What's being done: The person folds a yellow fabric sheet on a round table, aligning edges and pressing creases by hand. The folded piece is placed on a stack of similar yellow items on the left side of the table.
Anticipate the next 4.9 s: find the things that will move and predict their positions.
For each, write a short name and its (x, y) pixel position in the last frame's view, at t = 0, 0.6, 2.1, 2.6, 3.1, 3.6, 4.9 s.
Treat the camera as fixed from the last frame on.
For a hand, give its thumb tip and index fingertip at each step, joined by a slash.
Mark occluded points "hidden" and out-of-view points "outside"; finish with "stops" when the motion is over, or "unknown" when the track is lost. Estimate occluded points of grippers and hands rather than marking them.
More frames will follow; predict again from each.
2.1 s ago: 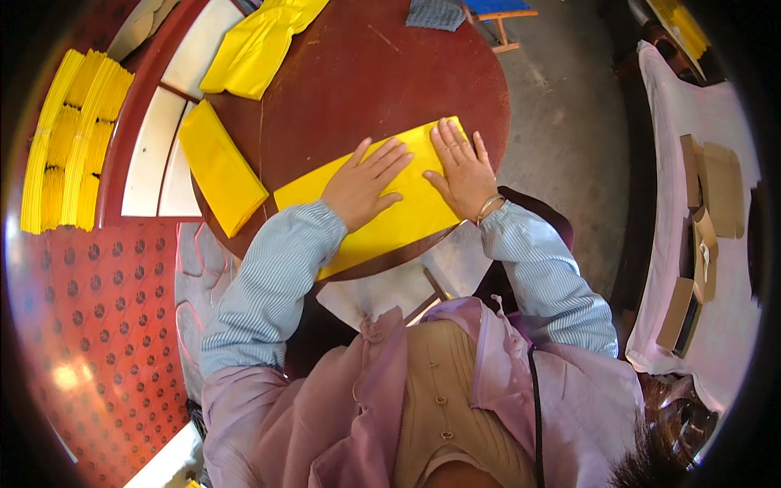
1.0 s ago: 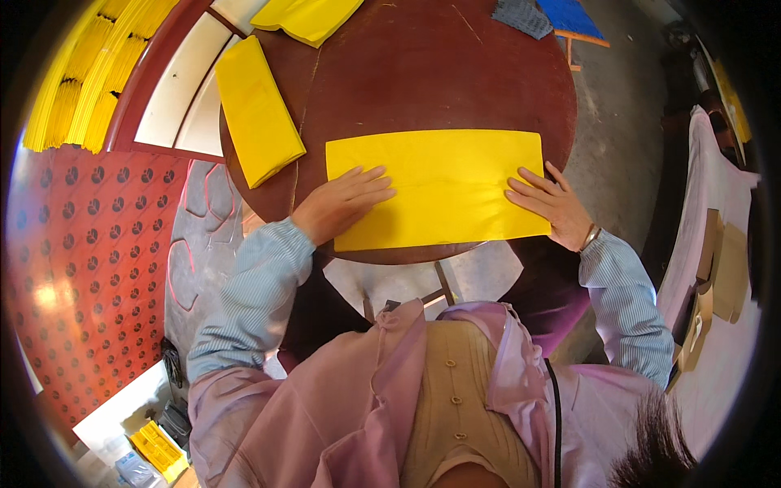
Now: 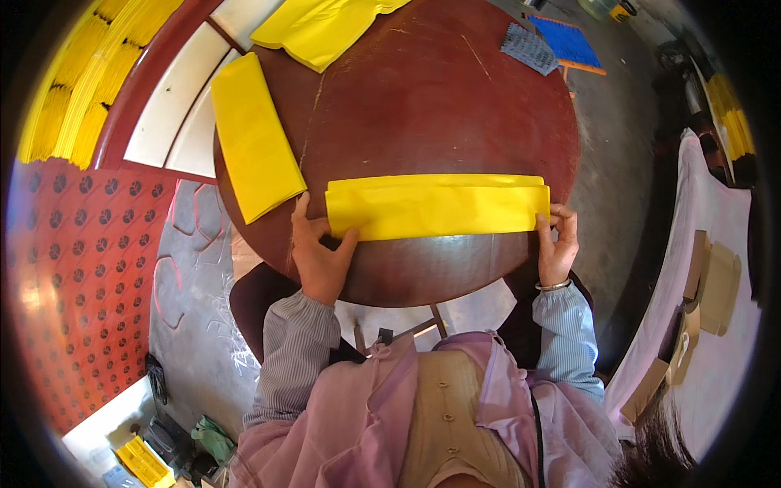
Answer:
yellow fabric sheet: (439, 205) (436, 206) (439, 200) (438, 186) (435, 193) (435, 195) (435, 200)
left hand: (348, 232)/(305, 197) (347, 232)/(324, 218) (421, 221)/(401, 180) (416, 206)/(415, 171) (359, 234)/(362, 222) (360, 230)/(357, 219) (385, 241)/(390, 230)
right hand: (539, 216)/(548, 207) (535, 217)/(537, 209) (444, 231)/(442, 197) (432, 213)/(423, 183) (454, 221)/(447, 203) (436, 218)/(433, 211) (436, 230)/(424, 216)

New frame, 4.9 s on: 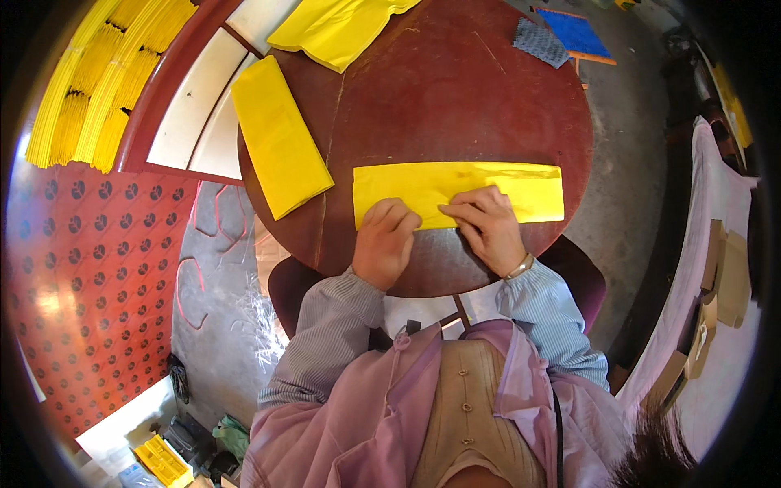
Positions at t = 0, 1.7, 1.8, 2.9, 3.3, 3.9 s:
left hand: (410, 234)/(415, 223) (469, 229)/(487, 217) (467, 229)/(486, 218) (430, 241)/(451, 226) (445, 231)/(430, 231) (415, 240)/(415, 232)
right hand: (459, 222)/(448, 209) (514, 231)/(515, 217) (510, 232)/(510, 217) (515, 245)/(511, 229) (529, 233)/(539, 237) (482, 240)/(480, 230)

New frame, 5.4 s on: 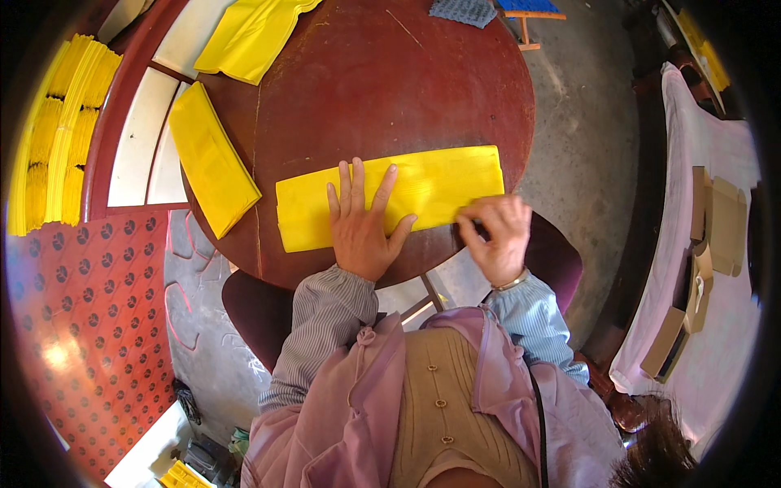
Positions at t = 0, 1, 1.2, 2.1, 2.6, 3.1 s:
left hand: (411, 217)/(393, 169) (422, 210)/(413, 162) (424, 213)/(417, 165) (428, 204)/(423, 161) (379, 222)/(323, 178) (361, 227)/(336, 183)
right hand: (461, 222)/(465, 211) (438, 230)/(437, 202) (454, 240)/(456, 207) (410, 193)/(425, 144) (420, 186)/(430, 142) (423, 184)/(432, 141)

